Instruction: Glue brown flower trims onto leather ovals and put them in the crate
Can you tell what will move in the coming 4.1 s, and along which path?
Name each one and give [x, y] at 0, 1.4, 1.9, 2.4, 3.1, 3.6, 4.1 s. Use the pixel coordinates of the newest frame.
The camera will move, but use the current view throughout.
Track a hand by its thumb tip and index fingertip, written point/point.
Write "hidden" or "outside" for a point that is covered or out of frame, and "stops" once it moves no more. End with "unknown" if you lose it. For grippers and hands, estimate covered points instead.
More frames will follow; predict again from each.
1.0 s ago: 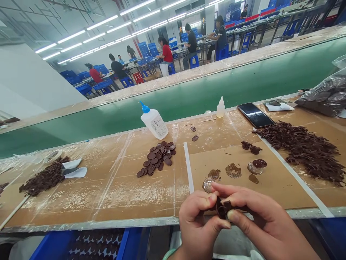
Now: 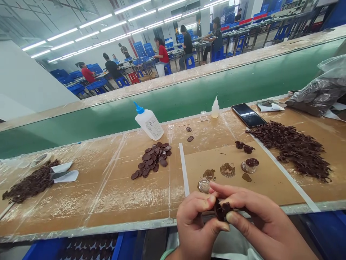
brown flower trim on leather oval: [222, 209] [214, 219] [213, 222] [217, 216] [212, 214] [212, 212] [215, 211]
left hand: [232, 234]/[216, 208] [224, 245]/[208, 218] [223, 247]/[208, 219] [223, 241]/[208, 216] [215, 234]/[206, 205] [212, 228]/[207, 209] [214, 225]/[208, 209]
right hand: [227, 215]/[223, 214] [217, 223]/[213, 224] [203, 236]/[208, 215] [221, 223]/[216, 217] [223, 212]/[208, 205] [223, 213]/[207, 208] [226, 213]/[209, 210]

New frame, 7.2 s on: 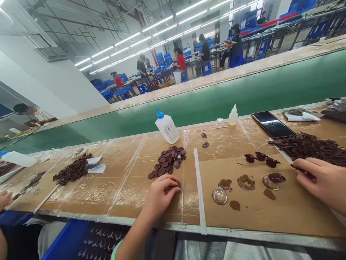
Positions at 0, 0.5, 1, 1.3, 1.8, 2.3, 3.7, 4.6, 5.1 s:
brown leather oval: [178, 185] [176, 185] [224, 238] [226, 228] [225, 225] [192, 196] hidden hidden hidden
brown flower trim: hidden hidden [229, 255] [235, 248] [234, 238] [249, 206] [231, 190] [228, 190] [233, 191]
left hand: [175, 186]/[178, 189] [173, 184]/[176, 184] [222, 234]/[226, 248] [233, 242]/[228, 230] [229, 241]/[227, 217] [189, 203]/[187, 188] [193, 214]/[196, 201] [194, 214]/[193, 201] [195, 213]/[193, 201]

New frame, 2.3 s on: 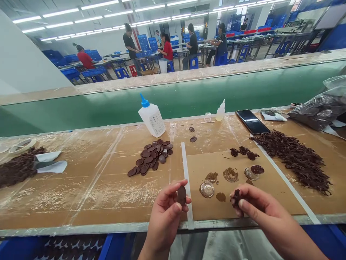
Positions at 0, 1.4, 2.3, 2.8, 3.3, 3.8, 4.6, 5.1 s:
brown leather oval: [182, 196] hidden hidden hidden hidden hidden [178, 205] [179, 202]
brown flower trim: [236, 199] [219, 185] [216, 185] [219, 185] [218, 186] [217, 187] [217, 183] [215, 183]
left hand: [179, 204]/[175, 187] [183, 215]/[186, 201] [184, 215]/[183, 201] [184, 214]/[183, 200] [183, 213]/[182, 199] [182, 213]/[182, 198] [184, 216]/[181, 196] [184, 215]/[182, 194]
right hand: [236, 200]/[233, 203] [217, 192]/[222, 189] [214, 191]/[221, 190] [218, 192]/[224, 190] [216, 191]/[223, 190] [215, 192]/[222, 190] [212, 190]/[217, 184] [211, 190]/[218, 186]

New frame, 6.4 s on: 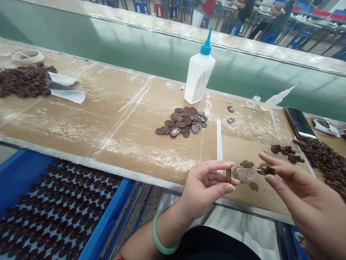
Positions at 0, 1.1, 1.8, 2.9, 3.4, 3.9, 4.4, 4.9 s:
brown leather oval: [229, 175] [273, 208] [278, 210] [284, 212] [287, 214] [291, 211] [284, 204] [282, 204]
brown flower trim: [266, 170] [285, 210] [288, 213] [294, 217] [296, 218] [301, 215] [293, 208] [290, 207]
left hand: [241, 192]/[233, 167] [281, 230]/[270, 199] [289, 234]/[276, 199] [306, 245]/[290, 206] [304, 246]/[292, 210] [316, 246]/[301, 207] [307, 235]/[292, 201] [300, 232]/[287, 200]
right hand: [267, 178]/[265, 172] [286, 215]/[277, 211] [287, 218]/[274, 208] [291, 221]/[281, 222] [292, 218]/[283, 220] [294, 217]/[285, 212] [287, 210]/[282, 207] [287, 213]/[285, 205]

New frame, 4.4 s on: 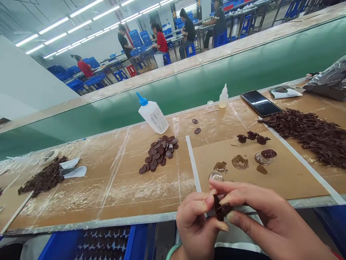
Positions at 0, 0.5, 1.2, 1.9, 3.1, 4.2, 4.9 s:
brown leather oval: [218, 208] [220, 208] [225, 214] [222, 211] [221, 214] [223, 220] [222, 207]
brown flower trim: [225, 209] [228, 208] [232, 215] [229, 211] [229, 214] [232, 220] [230, 206]
left hand: [231, 233]/[216, 205] [231, 231]/[218, 204] [237, 242]/[223, 211] [234, 234]/[221, 209] [232, 242]/[219, 213] [234, 247]/[220, 216] [206, 223]/[210, 198]
right hand: [228, 212]/[220, 211] [232, 214]/[224, 208] [231, 219]/[224, 212] [233, 217]/[226, 211] [234, 220]/[227, 215] [236, 225]/[228, 224] [233, 211]/[232, 209]

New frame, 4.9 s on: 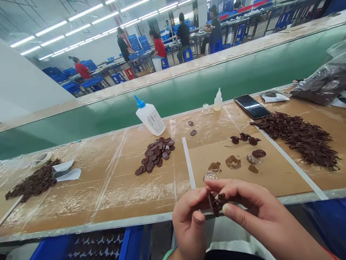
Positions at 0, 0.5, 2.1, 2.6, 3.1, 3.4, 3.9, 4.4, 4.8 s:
brown leather oval: [212, 204] [232, 130] [231, 135] stops
brown flower trim: [220, 202] [234, 127] [231, 132] stops
brown leather oval: hidden hidden [163, 155] [166, 166] [184, 182] [214, 206] [187, 192] [174, 190] [173, 194]
brown flower trim: hidden hidden hidden hidden [280, 158] [245, 188] [229, 179] [219, 173] [217, 173]
left hand: [197, 219]/[203, 196] [178, 188]/[179, 189] [164, 156]/[165, 157] [165, 164]/[165, 166] [183, 184]/[179, 193] [215, 217]/[208, 224] [190, 202]/[185, 191] [175, 195]/[173, 187] [176, 201]/[173, 187]
right hand: [223, 207]/[222, 207] [229, 127]/[233, 128] unknown

